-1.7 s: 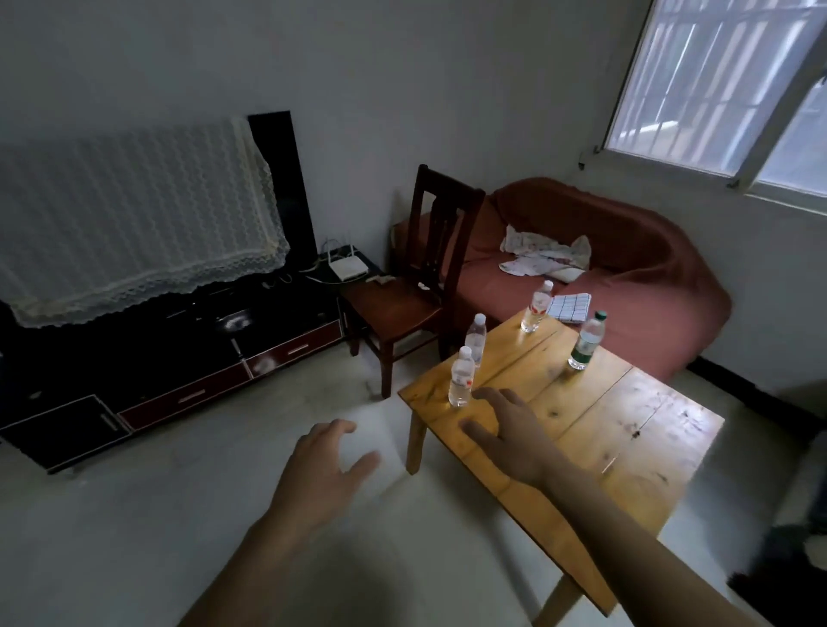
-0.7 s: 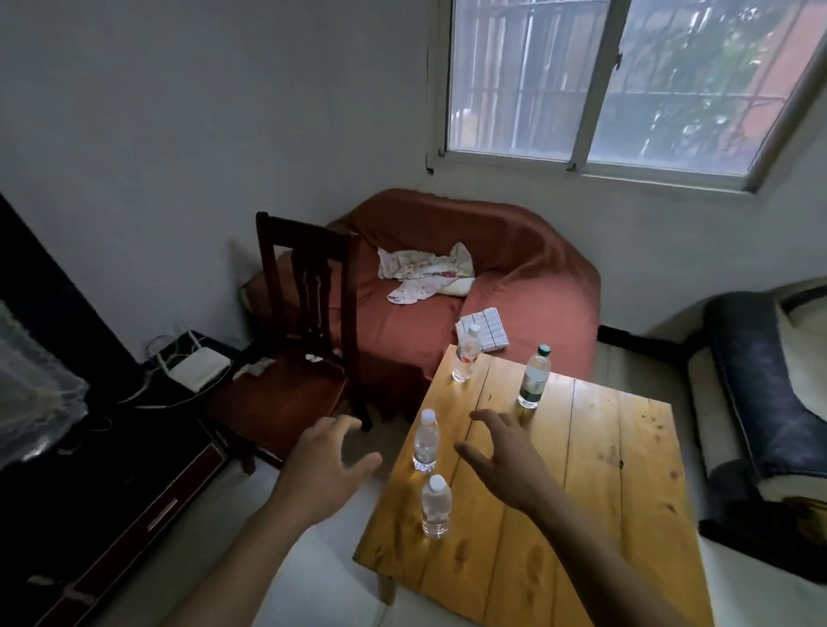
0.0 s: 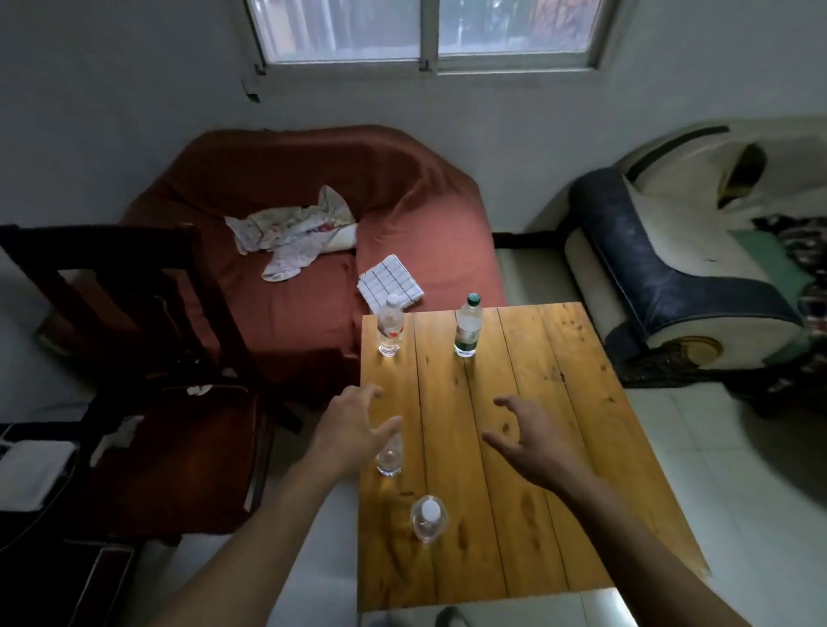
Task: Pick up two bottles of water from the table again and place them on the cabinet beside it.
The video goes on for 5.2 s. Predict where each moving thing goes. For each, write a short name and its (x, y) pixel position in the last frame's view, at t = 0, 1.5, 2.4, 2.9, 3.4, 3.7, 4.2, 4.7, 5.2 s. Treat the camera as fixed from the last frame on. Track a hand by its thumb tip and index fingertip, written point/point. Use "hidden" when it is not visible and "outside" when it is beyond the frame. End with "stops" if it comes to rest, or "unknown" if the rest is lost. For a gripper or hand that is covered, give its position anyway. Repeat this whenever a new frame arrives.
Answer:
clear water bottle with lavender cap: (389, 452) (387, 449) (389, 453) (400, 476) (398, 458) (413, 413) (480, 322) (539, 303) (624, 436)
water bottle with white cap and red label: (429, 518) (432, 518) (452, 485) (453, 484) (459, 473) (484, 427) (565, 341) (641, 347) (760, 582)
left hand: (402, 414)/(383, 385) (397, 464)/(383, 428) (396, 469)/(389, 436) (405, 495)/(398, 456) (410, 473)/(395, 439) (425, 430)/(409, 392) (498, 339)/(477, 302) (557, 326)/(539, 289) (617, 471)/(627, 415)
right hand: (482, 429)/(492, 393) (414, 522)/(439, 497) (435, 490)/(462, 465) (440, 492)/(462, 465) (443, 476)/(468, 454) (464, 427)/(497, 404) (552, 337)/(591, 309) (624, 340)/(674, 314) (740, 561)/outside

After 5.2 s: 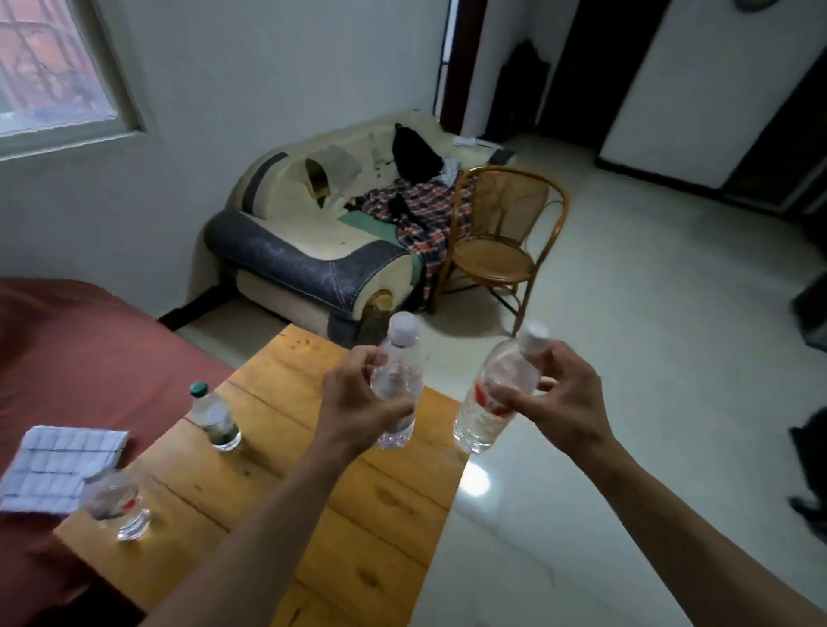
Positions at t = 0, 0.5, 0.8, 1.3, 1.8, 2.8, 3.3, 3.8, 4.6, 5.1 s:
clear water bottle with lavender cap: (398, 380) (647, 418) (823, 490) outside outside outside outside outside outside outside
water bottle with white cap and red label: (499, 389) (825, 513) outside outside outside outside outside outside outside outside
left hand: (412, 404)/(389, 366) (665, 443)/(640, 389) outside/(810, 457) outside outside outside outside outside outside outside
right hand: (487, 387)/(517, 353) (805, 508)/outside outside outside outside outside outside outside outside outside

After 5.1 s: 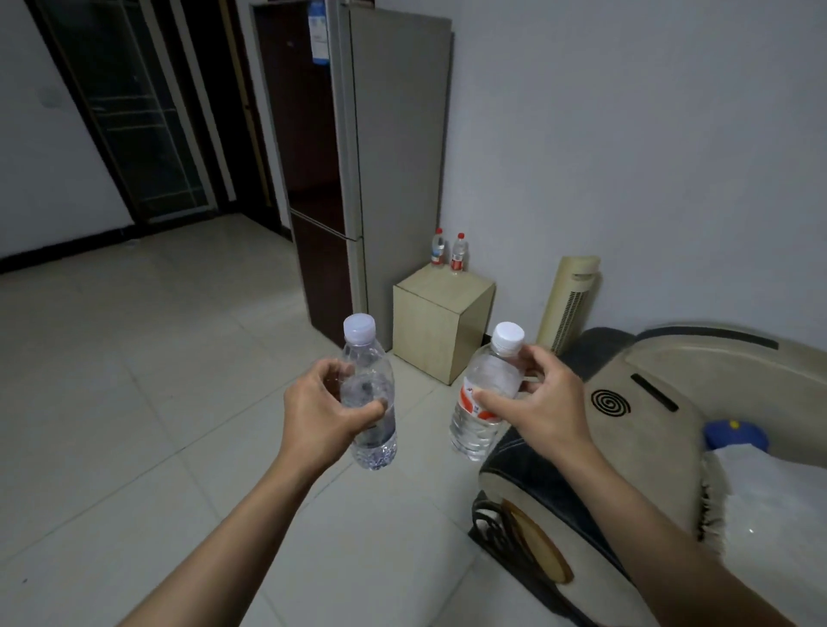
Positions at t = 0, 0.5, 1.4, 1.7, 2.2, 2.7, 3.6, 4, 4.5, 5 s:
clear water bottle with lavender cap: (368, 393) (395, 281) (404, 217) (426, 199) (450, 186) (454, 192) (449, 209) (446, 231) (446, 247) (450, 256)
water bottle with white cap and red label: (487, 393) (478, 277) (456, 219) (472, 198) (488, 188) (491, 186) (483, 205) (480, 228) (479, 244) (480, 244)
left hand: (383, 406)/(355, 380) (404, 290)/(389, 271) (408, 223)/(400, 210) (428, 206)/(424, 193) (453, 189)/(448, 184) (456, 196)/(452, 189) (454, 215)/(447, 206) (450, 239)/(444, 226) (451, 253)/(444, 243) (454, 260)/(448, 252)
right hand: (473, 396)/(505, 357) (468, 278)/(491, 255) (452, 219)/(467, 209) (466, 197)/(481, 191) (484, 190)/(497, 180) (488, 187)/(499, 180) (479, 209)/(486, 203) (476, 231)/(482, 225) (475, 247)/(482, 241) (475, 247)/(482, 242)

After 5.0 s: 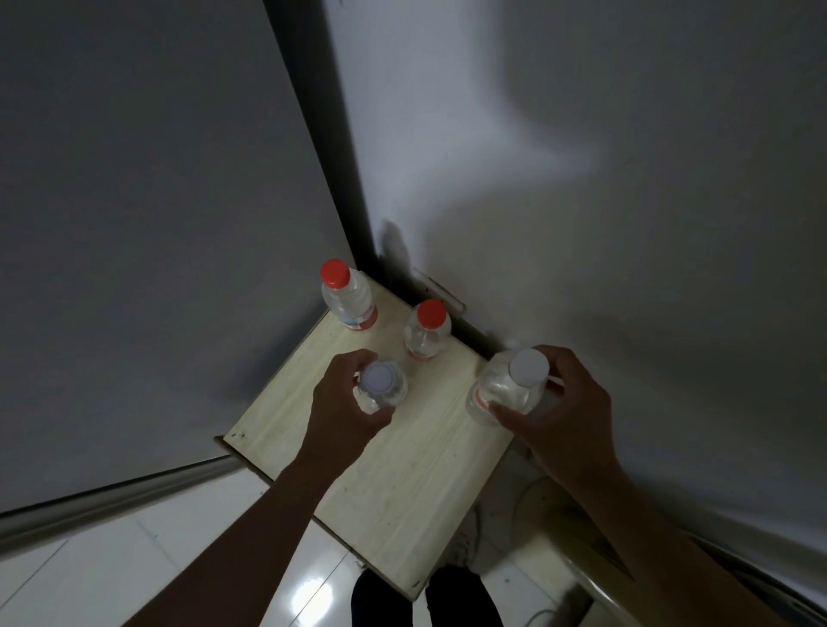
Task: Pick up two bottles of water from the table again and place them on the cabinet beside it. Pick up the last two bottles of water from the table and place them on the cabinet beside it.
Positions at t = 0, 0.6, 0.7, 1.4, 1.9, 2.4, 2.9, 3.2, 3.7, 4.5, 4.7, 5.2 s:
water bottle with white cap and red label: (507, 385) (491, 382) (488, 385) (494, 398) (494, 398) (494, 398) (494, 398) hidden hidden hidden hidden hidden
left hand: (396, 409)/(375, 360) (388, 423)/(364, 364) (387, 424)/(361, 366) (379, 345)/(343, 300) (302, 264)/(233, 48) unknown
right hand: (486, 409)/(521, 358) (478, 408)/(505, 359) (475, 415)/(499, 362) (518, 344)/(528, 292) unknown

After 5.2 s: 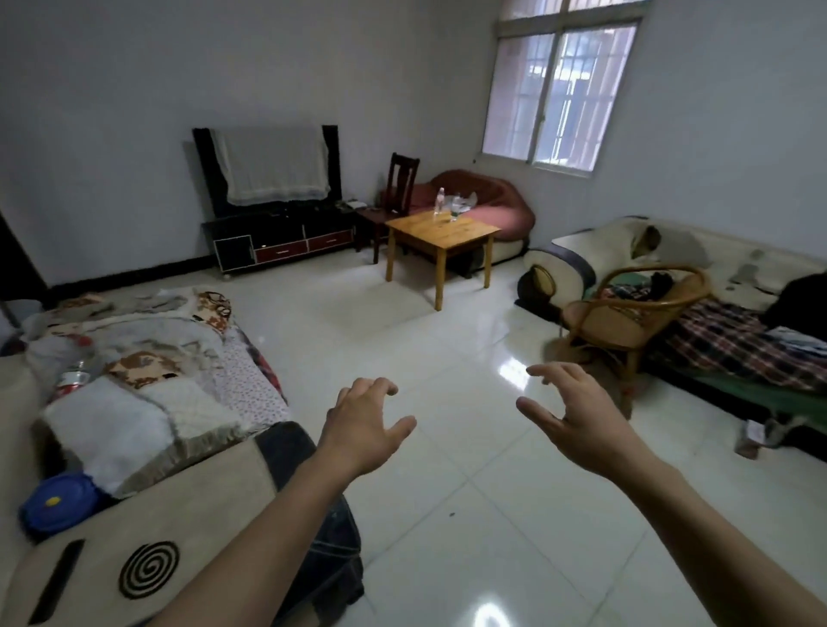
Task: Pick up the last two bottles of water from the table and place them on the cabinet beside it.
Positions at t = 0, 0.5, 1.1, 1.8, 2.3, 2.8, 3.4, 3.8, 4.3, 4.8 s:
left hand: (413, 413)/(396, 387) (480, 395)/(463, 372) (425, 316)/(416, 302) (470, 250)/(459, 240) (468, 234)/(460, 229) (455, 215)/(449, 212) (456, 194)/(450, 191) (448, 188)/(443, 185) (461, 185)/(457, 183) (476, 171)/(474, 169)
right hand: (518, 401)/(525, 367) (593, 386)/(598, 360) (496, 304)/(504, 289) (524, 243)/(529, 235) (511, 223)/(516, 217) (491, 208)/(496, 204) (488, 187)/(491, 185) (475, 180)/(478, 178) (483, 178)/(487, 176) (497, 166)/(501, 164)

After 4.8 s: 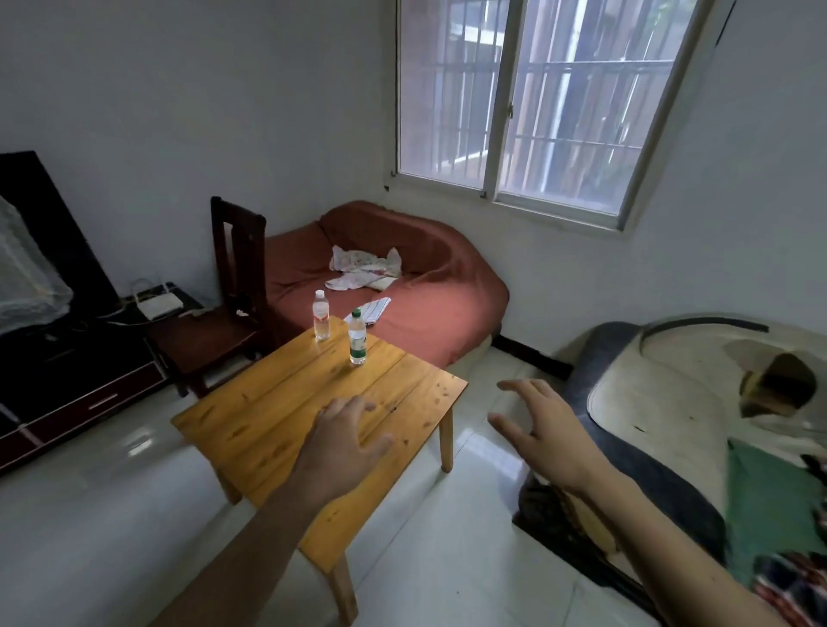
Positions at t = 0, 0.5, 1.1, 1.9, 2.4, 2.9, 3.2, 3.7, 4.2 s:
water bottle with green cap and green label: (357, 337) (357, 337) (357, 337) (357, 337) (357, 337) (357, 337) (359, 337) (340, 343) (319, 343)
left hand: (391, 432)/(378, 401) (401, 315)/(392, 304) (433, 287)/(421, 280) (383, 266)/(371, 265) (360, 292)/(346, 295) (367, 312)/(348, 311) (366, 324)/(351, 322) (350, 330)/(331, 328) (328, 328)/(310, 328)
right hand: (489, 413)/(498, 382) (460, 303)/(469, 286) (479, 273)/(482, 265) (416, 244)/(414, 238) (378, 262)/(374, 260) (365, 286)/(358, 285) (367, 297)/(361, 296) (355, 299)/(350, 301) (340, 303)/(333, 299)

